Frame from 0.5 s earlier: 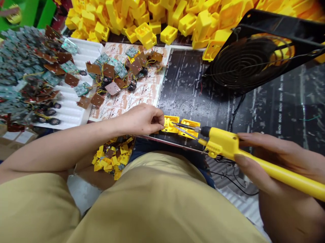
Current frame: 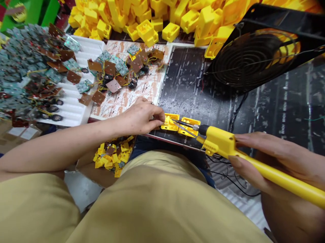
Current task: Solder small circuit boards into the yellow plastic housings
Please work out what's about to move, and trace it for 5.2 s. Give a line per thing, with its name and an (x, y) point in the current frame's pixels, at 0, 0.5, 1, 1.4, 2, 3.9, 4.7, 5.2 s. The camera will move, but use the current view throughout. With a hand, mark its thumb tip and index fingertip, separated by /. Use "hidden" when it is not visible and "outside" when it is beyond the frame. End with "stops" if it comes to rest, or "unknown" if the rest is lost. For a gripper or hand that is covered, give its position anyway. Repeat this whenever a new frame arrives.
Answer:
yellow soldering gun: hidden (212, 146) (204, 147) (216, 147) (208, 148) (230, 140) (234, 138) (235, 138)
left hand: (160, 123)/(160, 125) (159, 123)/(161, 124) (160, 122)/(161, 123) (160, 122)/(161, 122) (160, 121)/(161, 121) (158, 122)/(162, 123) (156, 117)/(156, 123) (157, 118)/(157, 124)

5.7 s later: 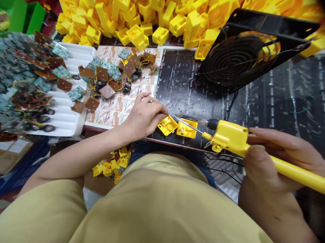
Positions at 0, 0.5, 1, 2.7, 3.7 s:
yellow soldering gun: (231, 138) (226, 144) (203, 148) (212, 115) (204, 115)
yellow plastic housing: (187, 128) (187, 128) (187, 128) (185, 129) (178, 130)
left hand: (162, 114)/(164, 117) (163, 115)/(163, 119) (162, 115)/(159, 118) (124, 125)/(131, 109) (160, 121)/(166, 121)
right hand: (237, 142)/(257, 129) (227, 155)/(254, 139) (207, 157)/(211, 161) (189, 138)/(191, 130) (181, 141)/(184, 128)

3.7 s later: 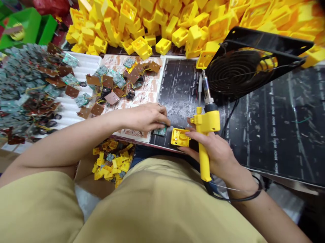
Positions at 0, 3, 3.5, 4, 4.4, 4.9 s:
yellow soldering gun: (206, 123) (218, 156) (272, 156) (209, 122) (212, 122) (212, 121)
left hand: (163, 128)/(169, 127) (176, 122)/(175, 124) (176, 122)/(175, 123) (172, 126)/(178, 128) (158, 115)/(166, 110) (161, 121)/(165, 120)
right hand: (183, 148)/(186, 135) (231, 176)/(229, 172) (238, 184)/(274, 156) (180, 143)/(191, 129) stops

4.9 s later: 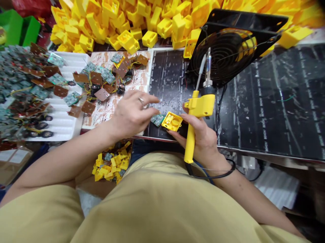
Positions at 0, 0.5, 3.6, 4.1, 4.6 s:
yellow soldering gun: (199, 107) (198, 107) (209, 147) (217, 148) (209, 130)
small green circuit board: (157, 120) (156, 120) (155, 130) (155, 130) (155, 126)
left hand: (151, 111)/(155, 111) (158, 108)/(159, 106) (163, 122)/(163, 124) (164, 121)/(163, 122) (166, 111)/(168, 112)
right hand: (171, 132)/(181, 117) (171, 132)/(180, 117) (219, 166)/(218, 163) (226, 165)/(229, 163) unknown

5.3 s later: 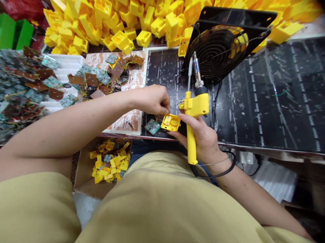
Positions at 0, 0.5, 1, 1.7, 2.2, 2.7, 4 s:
yellow soldering gun: (194, 107) (196, 107) (195, 107) (221, 102) (241, 99) (239, 93) (211, 83)
yellow plastic housing: (171, 122) (171, 123) (171, 122) (119, 154) hidden hidden hidden
yellow plastic housing: hidden hidden hidden hidden hidden (162, 51) (183, 130)
yellow plastic housing: hidden hidden hidden hidden hidden (148, 68) (162, 120)
left hand: (165, 113)/(165, 116) (163, 113)/(166, 118) (164, 112)/(166, 118) (133, 151)/(141, 129) (140, 50)/(134, 32) (162, 56)/(164, 47) (170, 100)/(164, 103)

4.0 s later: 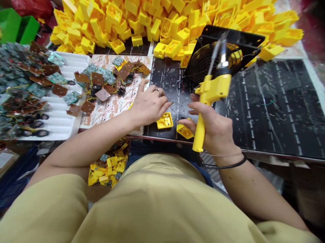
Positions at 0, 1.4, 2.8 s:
yellow soldering gun: (213, 90) (187, 104) (205, 91)
yellow plastic housing: (185, 131) (178, 125) (185, 125)
yellow plastic housing: (132, 105) (141, 111) (149, 117)
left hand: (174, 103)/(167, 106) (149, 118)/(142, 98) (136, 68)/(132, 70)
right hand: (184, 121)/(189, 108) (170, 129)/(168, 118) (184, 119)/(182, 109)

